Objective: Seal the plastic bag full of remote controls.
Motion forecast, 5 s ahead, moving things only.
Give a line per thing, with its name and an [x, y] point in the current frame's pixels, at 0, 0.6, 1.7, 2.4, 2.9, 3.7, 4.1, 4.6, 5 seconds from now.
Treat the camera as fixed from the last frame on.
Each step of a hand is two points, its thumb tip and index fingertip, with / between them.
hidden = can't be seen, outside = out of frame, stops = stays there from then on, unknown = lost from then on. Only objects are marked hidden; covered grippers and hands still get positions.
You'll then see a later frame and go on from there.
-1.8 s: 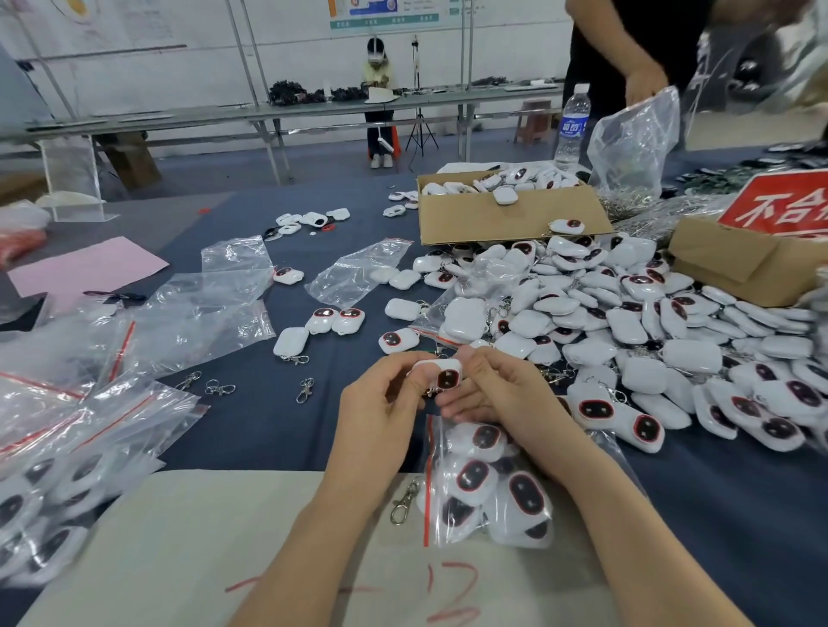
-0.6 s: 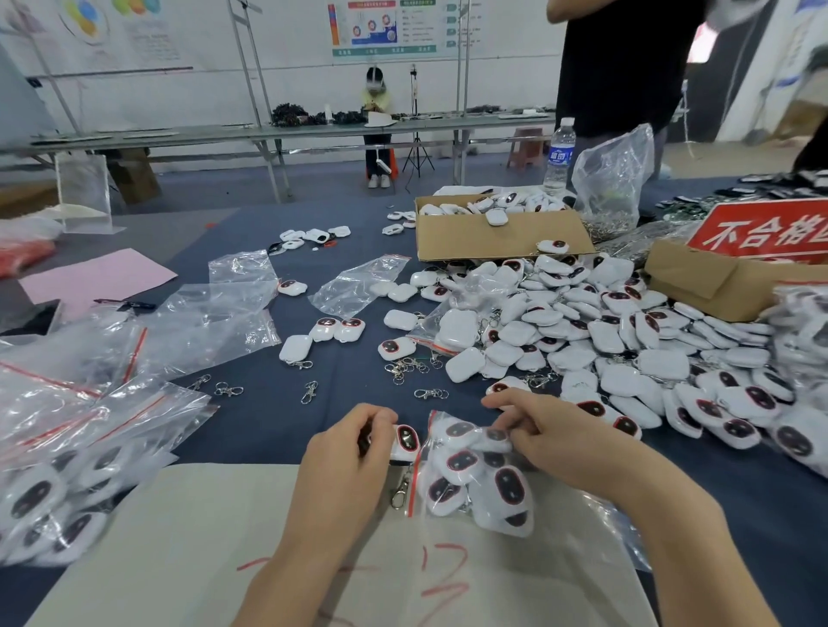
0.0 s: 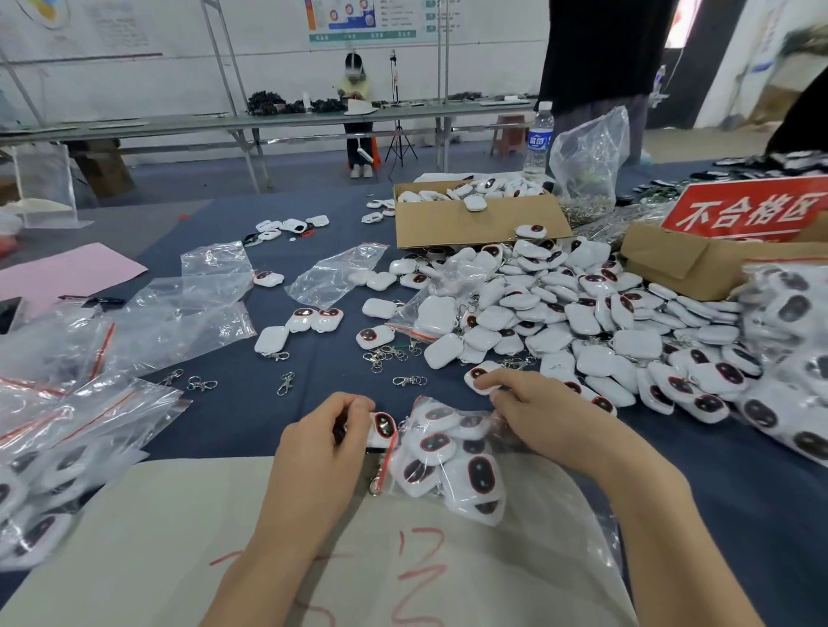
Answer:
clear zip bag of white remote controls: [453, 463] [449, 460] [458, 462] [468, 463] [496, 480] [534, 460] [442, 498] stops
white key fob remote control: [378, 430] [387, 430] [380, 427] [430, 458] hidden hidden hidden hidden hidden
left hand: [358, 405]/[375, 417] [371, 405]/[384, 416] [363, 394]/[379, 413] [402, 423]/[425, 433] [443, 459]/[449, 413] [459, 405]/[482, 357] [327, 411]/[343, 401] [324, 394]/[347, 384] [326, 391]/[349, 381]
right hand: [495, 385]/[469, 381] [431, 415]/[427, 403] [463, 379]/[436, 379] [420, 405]/[418, 392] [442, 395]/[456, 425] [443, 300]/[427, 327] [461, 344]/[452, 337] [532, 360]/[527, 324] [498, 334]/[502, 319]

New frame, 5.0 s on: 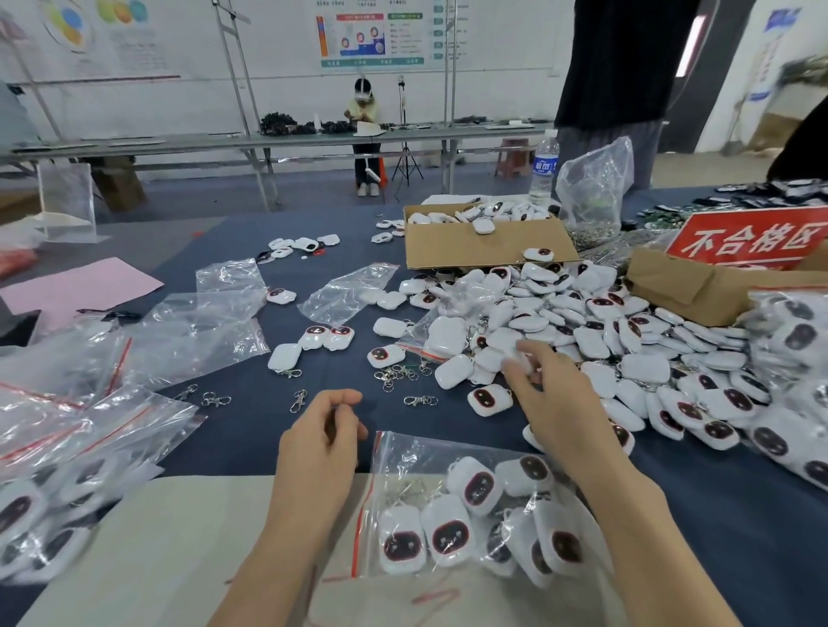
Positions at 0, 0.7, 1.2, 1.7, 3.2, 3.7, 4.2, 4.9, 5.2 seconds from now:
white key fob remote control: [523, 366] [387, 406] [394, 416] [399, 414] [404, 403] [402, 401] [400, 394] [398, 403] [388, 403]
left hand: [339, 409]/[363, 401] [376, 397]/[394, 391] [385, 405]/[402, 400] [388, 401]/[405, 395] [400, 413]/[400, 406] [395, 409]/[387, 404] [390, 403]/[391, 376] [382, 406]/[388, 399] [365, 390]/[378, 379]
right hand: [509, 357]/[512, 342] [393, 406]/[382, 392] [403, 414]/[387, 396] [406, 409]/[394, 394] [409, 409]/[400, 394] [412, 404]/[407, 389] [410, 409]/[407, 370] [418, 405]/[402, 387] [404, 398]/[395, 367]

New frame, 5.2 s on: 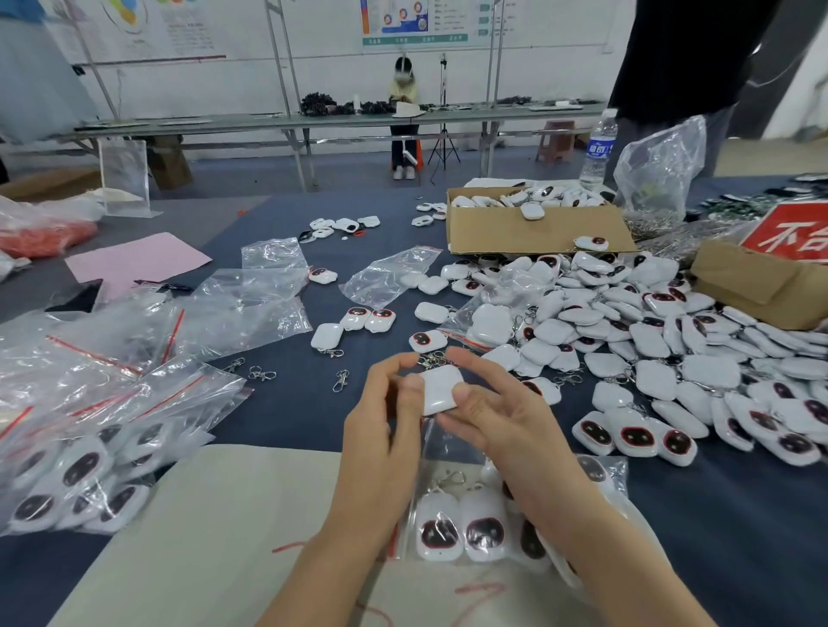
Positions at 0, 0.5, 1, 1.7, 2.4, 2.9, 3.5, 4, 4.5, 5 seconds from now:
clear zip bag of white remote controls: [489, 517] [489, 517] [489, 517] [502, 506] [511, 507] stops
white key fob remote control: [437, 389] [444, 389] [399, 418] [444, 444] [480, 461] stops
white key fob remote control: [542, 390] [542, 390] [542, 390] [542, 390] [535, 397] [532, 400] [458, 393] [443, 403] [447, 404] [452, 405]
left hand: [415, 375]/[428, 364] [430, 381]/[434, 412] [384, 395]/[395, 399] [426, 414]/[422, 413] [409, 402]/[423, 388] [397, 410]/[416, 388] [453, 393]/[462, 382] [435, 390]/[454, 393] [439, 390]/[455, 398] [445, 393]/[459, 397]
right hand: [453, 386]/[444, 353] [464, 380]/[451, 384] [486, 365]/[467, 351] [468, 411]/[461, 424] [512, 371]/[492, 362] [515, 399]/[526, 368] [455, 388]/[465, 386] [453, 402]/[452, 392] [460, 392]/[451, 390] [462, 389]/[455, 394]

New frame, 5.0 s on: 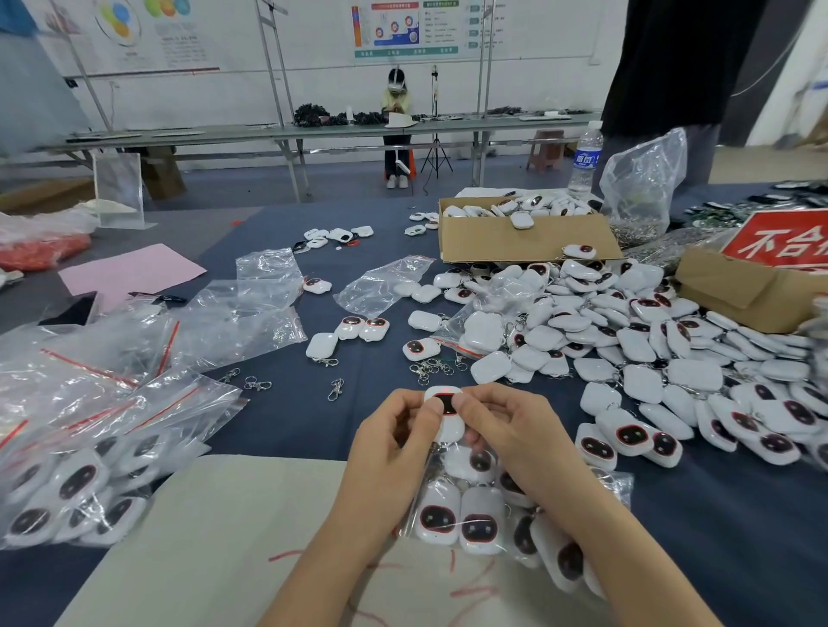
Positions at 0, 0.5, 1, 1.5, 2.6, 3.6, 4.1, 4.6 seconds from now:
white key fob remote control: [444, 411] [445, 408] [443, 394] [455, 406] [443, 396] [445, 408] [405, 400] [434, 446]
left hand: [437, 399]/[451, 404] [446, 416]/[457, 391] [442, 407]/[442, 389] [444, 417]/[443, 419] [441, 417]/[441, 372] [429, 420]/[444, 400] [387, 392]/[409, 377] [422, 427]/[433, 413]
right hand: [454, 396]/[447, 401] [458, 398]/[451, 394] [455, 397]/[451, 371] [455, 410]/[449, 401] [448, 417]/[447, 376] [454, 417]/[448, 402] [462, 403]/[448, 383] [455, 419]/[443, 404]

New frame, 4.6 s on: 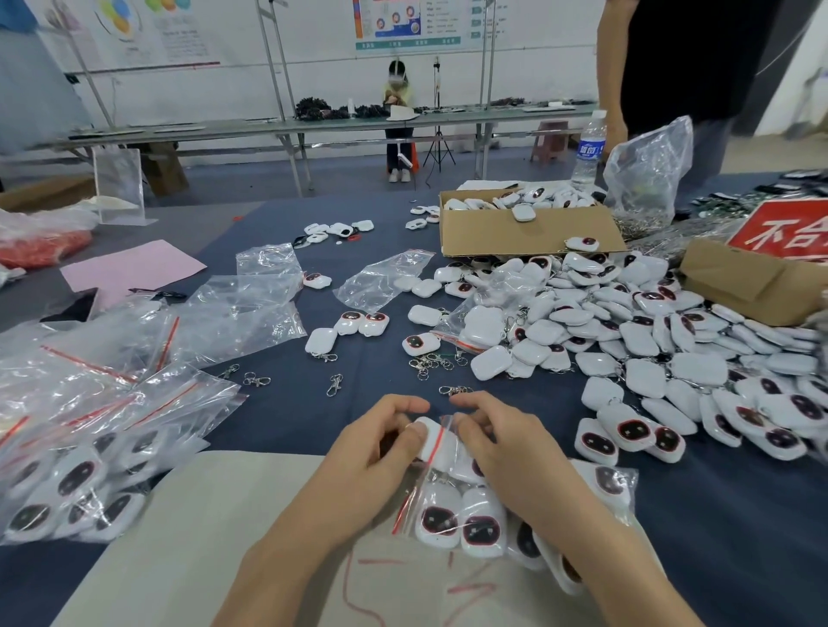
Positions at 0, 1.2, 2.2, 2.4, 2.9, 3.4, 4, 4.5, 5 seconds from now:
clear zip bag of white remote controls: [499, 509] [536, 496] [542, 599] [490, 561] [467, 517] [471, 519] stops
left hand: [420, 423]/[431, 409] [444, 449]/[463, 377] [441, 396]/[460, 419] [426, 419]/[445, 427] [397, 402]/[406, 413] [410, 405]/[416, 424] [413, 406]/[428, 424] [429, 414]/[443, 416] [437, 419]/[451, 421]
right hand: [455, 415]/[442, 400] [503, 357]/[485, 384] [616, 357]/[578, 372] [542, 404]/[501, 414] [483, 397]/[464, 406] [474, 405]/[457, 417] [464, 408]/[451, 421] [452, 411]/[447, 432] [447, 417]/[444, 439]

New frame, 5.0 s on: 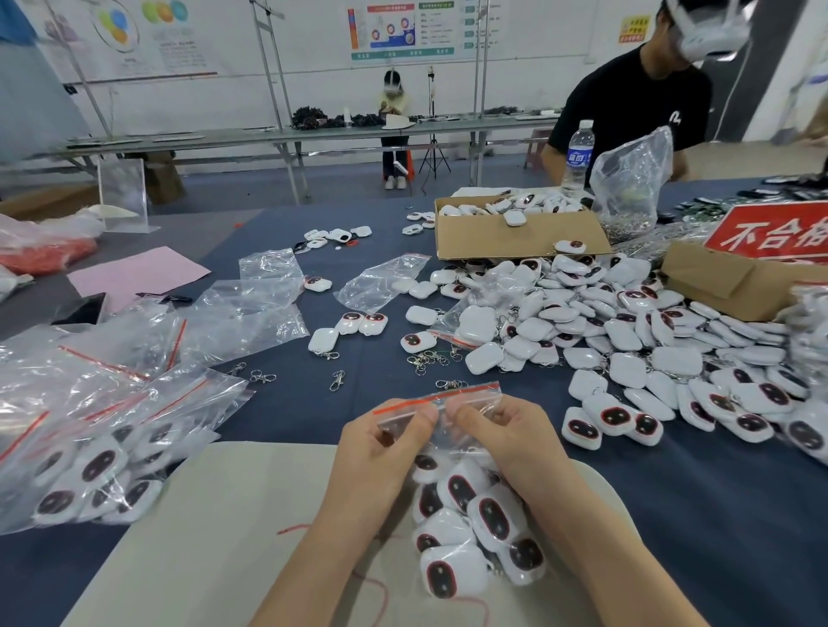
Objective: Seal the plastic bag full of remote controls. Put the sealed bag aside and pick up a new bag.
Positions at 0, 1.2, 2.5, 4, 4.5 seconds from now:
clear zip bag of white remote controls: [463, 494] [463, 492] [469, 498] outside outside
left hand: [433, 405]/[447, 407] [421, 397]/[433, 399] [450, 419]/[448, 421] outside outside
right hand: [442, 403]/[440, 423] [467, 386]/[454, 405] [466, 395]/[467, 410] outside outside

